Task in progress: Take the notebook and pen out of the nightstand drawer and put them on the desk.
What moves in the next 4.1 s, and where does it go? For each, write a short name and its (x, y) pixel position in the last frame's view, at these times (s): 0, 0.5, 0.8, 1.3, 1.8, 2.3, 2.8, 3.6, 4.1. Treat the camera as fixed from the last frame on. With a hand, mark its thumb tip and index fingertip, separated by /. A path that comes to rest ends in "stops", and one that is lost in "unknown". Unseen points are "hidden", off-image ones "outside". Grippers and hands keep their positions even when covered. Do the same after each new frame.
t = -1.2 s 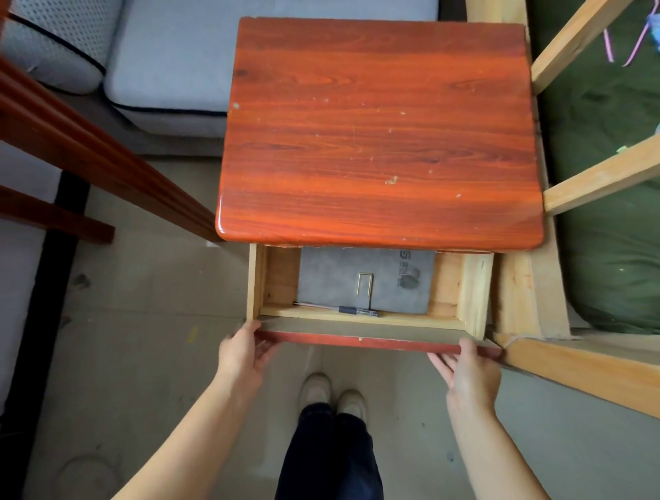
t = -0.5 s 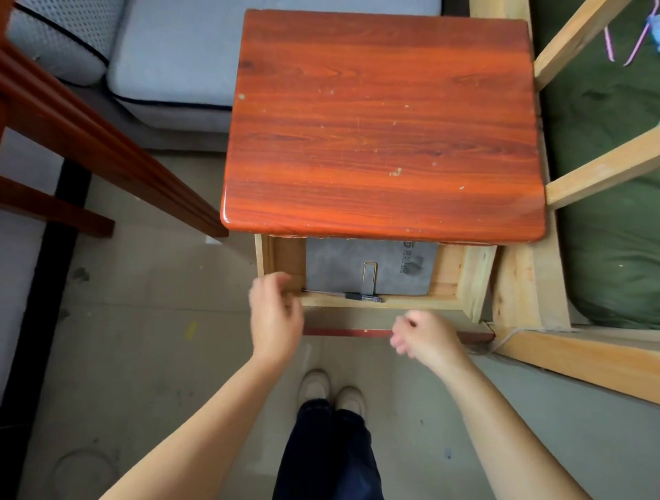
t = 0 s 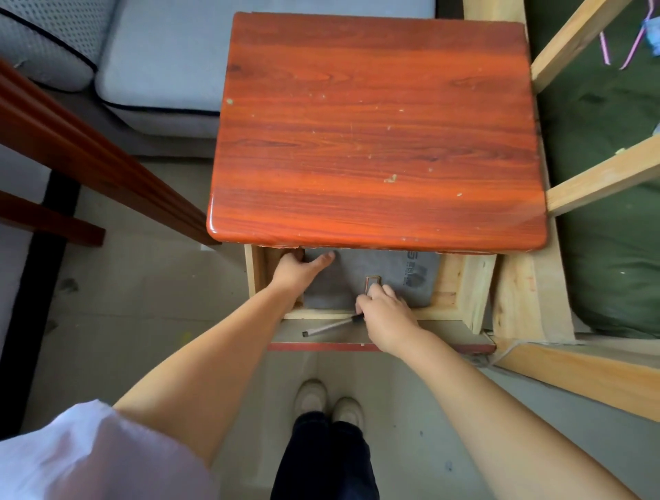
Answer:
wooden drawer with red front: (369, 297) (369, 297) (369, 297) (371, 295) (366, 256) hidden hidden hidden hidden
gray ring-bound notebook: (369, 275) (388, 350) (329, 479) (325, 380) (335, 283) (185, 404) hidden hidden hidden
pen with black cap: (338, 324) (504, 389) (465, 407) (433, 364) (432, 256) (381, 197) hidden hidden hidden
left hand: (334, 252)/(311, 247) (340, 350)/(346, 332) (299, 452)/(297, 440) (316, 376)/(333, 362) (342, 283)/(363, 268) (181, 365)/(172, 366) unknown
right hand: (376, 313)/(361, 306) (467, 393)/(466, 409) (447, 394)/(432, 381) (413, 363)/(416, 340) (402, 265)/(406, 241) (316, 169)/(314, 154) unknown

